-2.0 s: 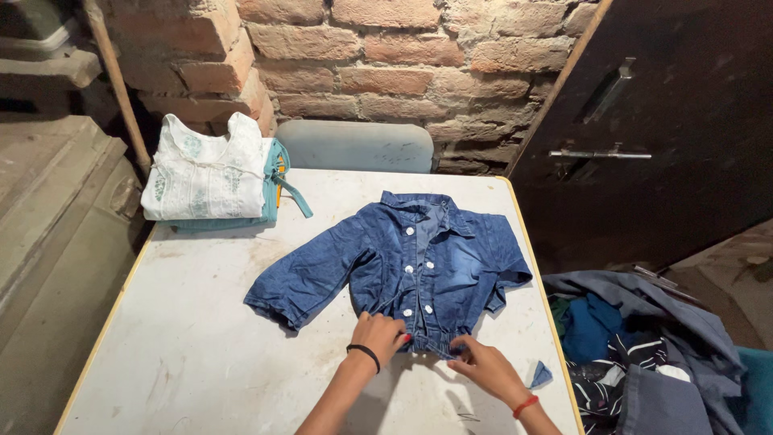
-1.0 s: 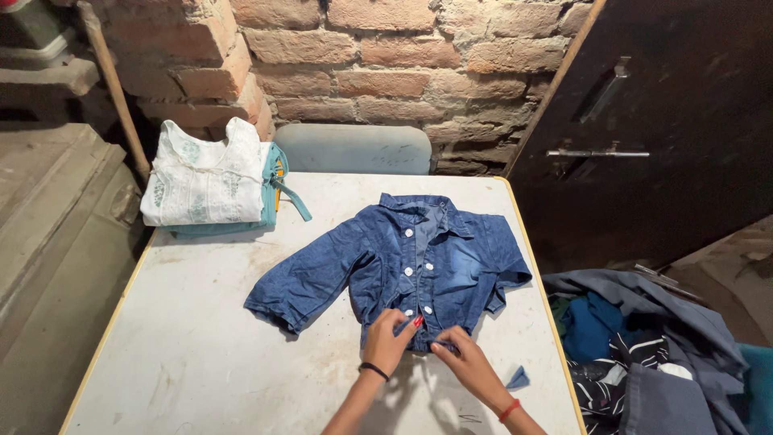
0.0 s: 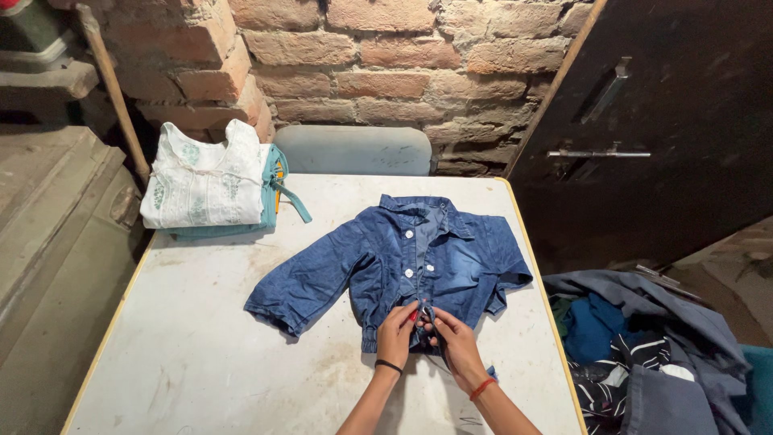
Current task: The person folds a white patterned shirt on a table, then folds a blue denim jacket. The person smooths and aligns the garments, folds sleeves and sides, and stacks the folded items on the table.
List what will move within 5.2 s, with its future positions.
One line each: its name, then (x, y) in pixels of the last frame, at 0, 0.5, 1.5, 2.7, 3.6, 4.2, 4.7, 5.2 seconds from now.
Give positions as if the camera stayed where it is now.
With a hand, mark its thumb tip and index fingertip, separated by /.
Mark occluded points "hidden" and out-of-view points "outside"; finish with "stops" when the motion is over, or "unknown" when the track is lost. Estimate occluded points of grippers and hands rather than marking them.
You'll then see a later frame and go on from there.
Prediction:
left hand: (412, 317)/(415, 302) (426, 324)/(417, 309) (420, 315)/(412, 314) (424, 328)/(415, 320) (425, 324)/(417, 321) (412, 305)/(408, 305) (415, 299)/(412, 299) (347, 290)/(331, 270)
right hand: (437, 320)/(427, 309) (433, 324)/(426, 315) (436, 312)/(428, 316) (432, 333)/(430, 330) (425, 335)/(434, 344) (421, 334)/(435, 344) (431, 339)/(446, 350) (441, 318)/(444, 309)

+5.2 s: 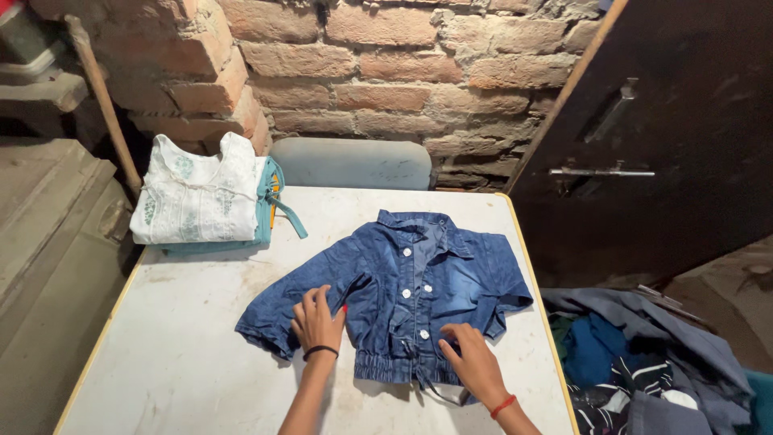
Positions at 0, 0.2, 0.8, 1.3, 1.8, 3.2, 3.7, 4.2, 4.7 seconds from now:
left hand: (343, 309)/(327, 288) (341, 319)/(322, 288) (263, 295)/(278, 276) (366, 324)/(361, 296) (365, 260)/(364, 242) (388, 230)/(372, 237) (377, 231)/(366, 228) (369, 231)/(365, 224) (363, 235)/(357, 229)
right hand: (439, 343)/(443, 332) (421, 342)/(423, 326) (451, 356)/(445, 335) (440, 351)/(436, 330) (480, 254)/(480, 241) (389, 252)/(396, 238) (404, 226)/(402, 223) (400, 220)/(400, 216) (436, 228)/(447, 208)

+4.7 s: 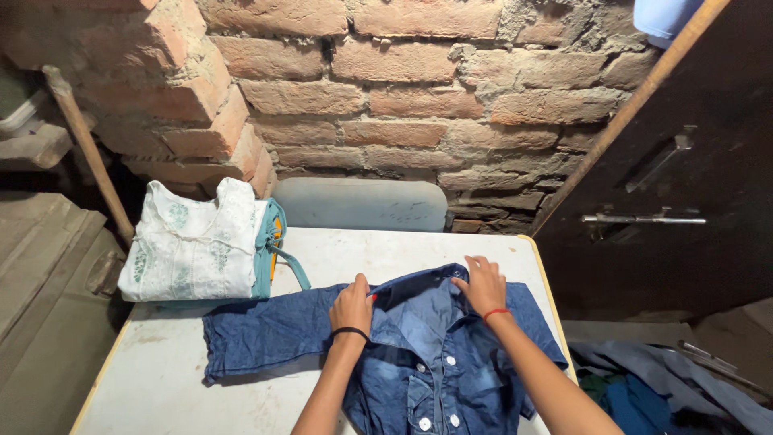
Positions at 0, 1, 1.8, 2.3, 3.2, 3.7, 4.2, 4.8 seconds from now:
blue denim jacket: (434, 361) (431, 358) (432, 358) (432, 359) (432, 360) (430, 357) (431, 355) (471, 249)
left hand: (371, 294)/(363, 288) (374, 302)/(383, 289) (389, 295)/(381, 269) (400, 302)/(401, 278) (414, 307)/(410, 289) (398, 276)/(370, 270) (387, 282)/(374, 268) (374, 217)/(371, 208)
right hand: (452, 282)/(465, 259) (461, 296)/(471, 287) (472, 295)/(476, 282) (458, 305)/(472, 286) (445, 299)/(447, 288) (450, 290)/(466, 275) (473, 287)/(477, 280) (562, 235)/(567, 207)

